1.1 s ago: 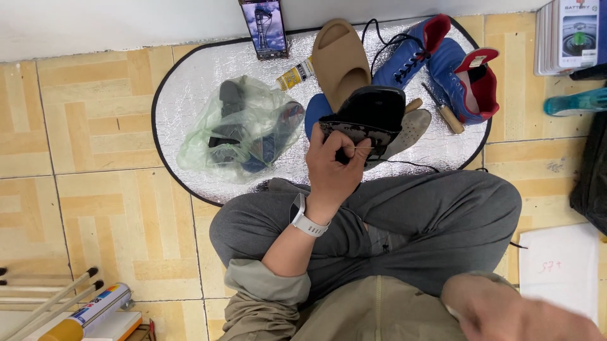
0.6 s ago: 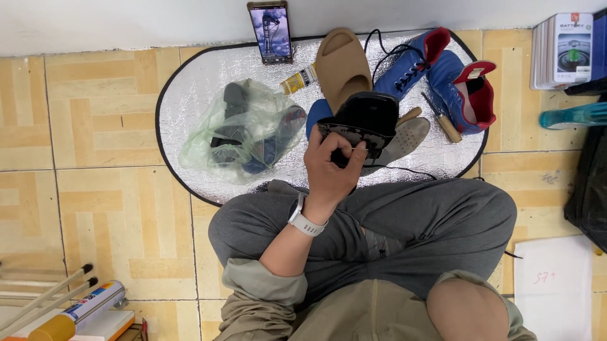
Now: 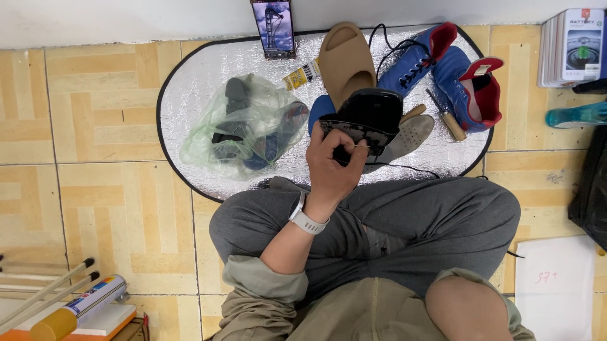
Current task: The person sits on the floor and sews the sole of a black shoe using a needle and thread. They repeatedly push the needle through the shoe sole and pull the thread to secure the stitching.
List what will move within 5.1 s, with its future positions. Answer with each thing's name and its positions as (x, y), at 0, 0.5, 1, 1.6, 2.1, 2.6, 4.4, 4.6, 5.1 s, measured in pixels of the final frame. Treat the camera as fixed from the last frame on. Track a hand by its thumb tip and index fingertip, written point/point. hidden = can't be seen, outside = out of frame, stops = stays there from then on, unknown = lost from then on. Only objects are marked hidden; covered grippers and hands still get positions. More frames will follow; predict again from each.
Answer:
black sandal: (364, 123) (369, 133) (379, 135) (381, 134) (381, 132) (382, 130) (333, 113) (333, 117) (342, 120)
black thread: (410, 168) hidden hidden hidden (394, 169) (422, 143) (393, 189) (431, 168) (455, 156)
metal tweezers: hidden (410, 169) (415, 169) (427, 166) (438, 159) (499, 135) (588, 252) (585, 241) (378, 173)
sewing needle: (360, 146) (368, 155) (379, 160) hidden hidden hidden hidden hidden hidden
left hand: (359, 139)/(350, 155) (366, 142)/(356, 160) (380, 148)/(362, 161) (387, 149)/(366, 163) (388, 147)/(368, 162) (383, 149)/(367, 157) (346, 122)/(336, 136) (348, 129)/(336, 141) (353, 131)/(342, 149)
right hand: (459, 318)/(475, 300) (383, 154)/(385, 148) (383, 160)/(389, 155) (392, 156)/(392, 153) (403, 153)/(402, 150) (449, 141)/(448, 134) (572, 247)/(571, 230) (529, 226)/(533, 202) (364, 140)/(375, 127)

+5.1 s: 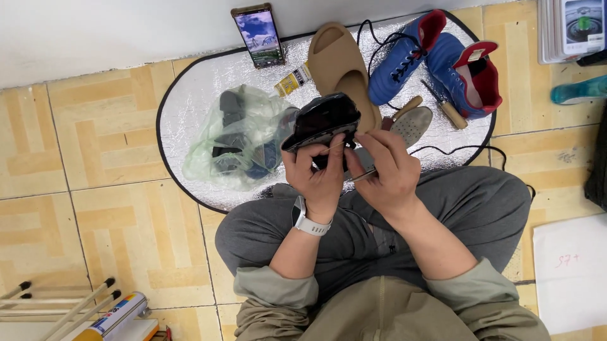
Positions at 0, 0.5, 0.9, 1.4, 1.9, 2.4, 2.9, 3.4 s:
black sandal: (324, 125) (337, 120) (350, 131) (354, 132) (356, 131) (359, 128) (358, 127) (350, 129)
black thread: (441, 152) (440, 148) (441, 151) (441, 153) (460, 147) stops
metal tweezers: (364, 174) (364, 176) (360, 166) (368, 175) (401, 167) (374, 162) (383, 173) (387, 145)
sewing needle: hidden hidden (348, 139) (352, 141) (355, 142) (357, 146) (358, 148) (345, 151)
left hand: (337, 134)/(328, 153) (347, 130)/(337, 149) (352, 139)/(348, 147) (358, 143)/(345, 152) (357, 141)/(348, 154) (355, 143)/(348, 158) (355, 140)/(347, 159) (349, 142)/(336, 160)
right hand: (348, 142)/(356, 130) (360, 145)/(354, 143) (364, 146)/(358, 144) (367, 150)/(362, 152) (383, 143)/(377, 133) (371, 140)/(369, 139) (371, 142)/(368, 143) (385, 156)/(387, 139)

